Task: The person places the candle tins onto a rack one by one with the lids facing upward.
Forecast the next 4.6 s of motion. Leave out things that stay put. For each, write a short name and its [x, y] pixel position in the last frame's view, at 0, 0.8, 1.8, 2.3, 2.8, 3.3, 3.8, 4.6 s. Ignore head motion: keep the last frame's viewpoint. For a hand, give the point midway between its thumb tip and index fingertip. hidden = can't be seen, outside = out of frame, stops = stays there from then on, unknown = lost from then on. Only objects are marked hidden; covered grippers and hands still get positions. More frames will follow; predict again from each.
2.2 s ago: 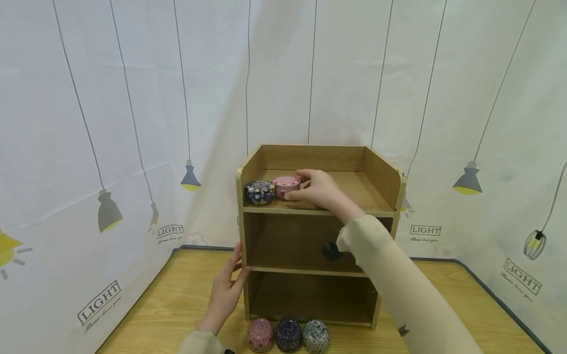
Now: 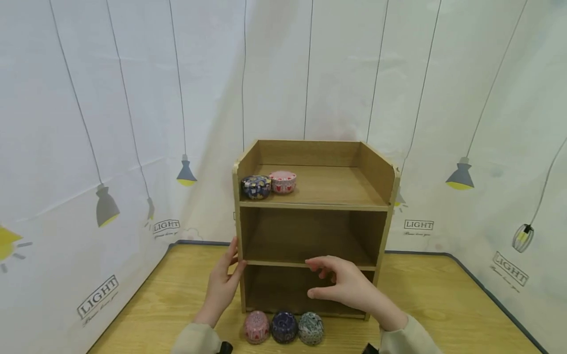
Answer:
right hand: [305, 271] [311, 297] [310, 310] [308, 313] [305, 316] [306, 321] [309, 321] [314, 314]

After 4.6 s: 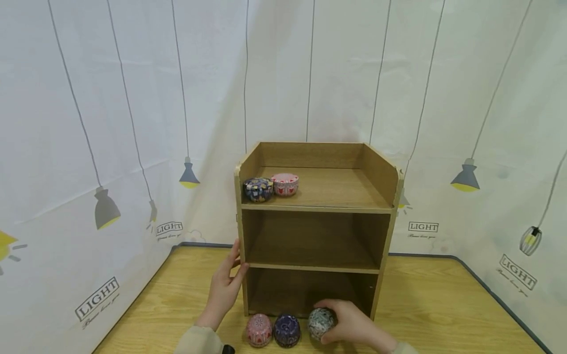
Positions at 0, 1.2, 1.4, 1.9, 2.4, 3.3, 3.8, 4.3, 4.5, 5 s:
green and white patterned candle tin: [322, 325] [322, 319] [322, 316] [320, 312] stops
right hand: [317, 318] [317, 310] [316, 308] [315, 305] stops

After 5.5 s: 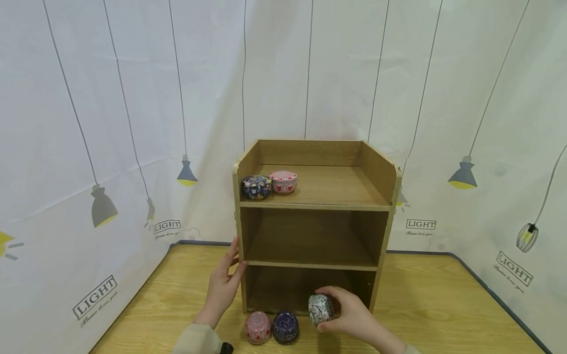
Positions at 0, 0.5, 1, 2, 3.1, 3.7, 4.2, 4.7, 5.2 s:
right hand: [314, 302] [316, 300] [316, 300] [316, 297] [318, 296] [319, 297] [320, 295] stops

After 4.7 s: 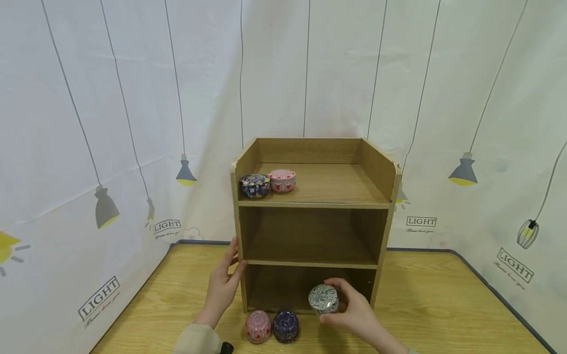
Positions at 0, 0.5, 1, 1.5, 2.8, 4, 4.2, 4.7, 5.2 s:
green and white patterned candle tin: [323, 300] [323, 299] [322, 296] [320, 293] [317, 283] [312, 273] [311, 273] [311, 266] [311, 260]
right hand: [320, 292] [320, 290] [319, 288] [318, 285] [314, 275] [309, 268] [309, 266] [309, 260] [309, 255]

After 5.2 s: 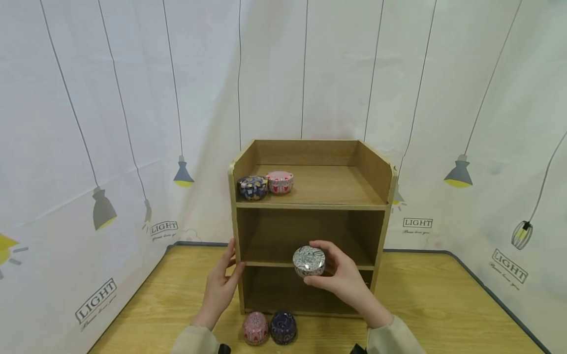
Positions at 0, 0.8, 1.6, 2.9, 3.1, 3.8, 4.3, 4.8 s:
green and white patterned candle tin: [308, 262] [310, 253] [311, 241] [307, 228] [306, 223] [306, 208] [307, 196] [307, 188]
right hand: [306, 256] [308, 248] [309, 237] [305, 224] [304, 220] [305, 206] [305, 193] [305, 186]

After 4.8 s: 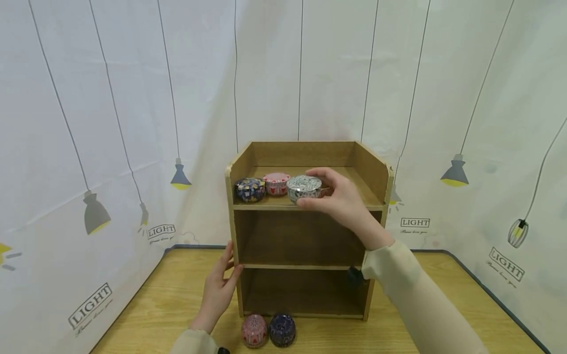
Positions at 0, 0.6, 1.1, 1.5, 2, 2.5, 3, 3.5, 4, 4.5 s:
right hand: [302, 188] [302, 183] [299, 183] [299, 184] [300, 187] [299, 186] [299, 186] [299, 183] [309, 185] [320, 195]

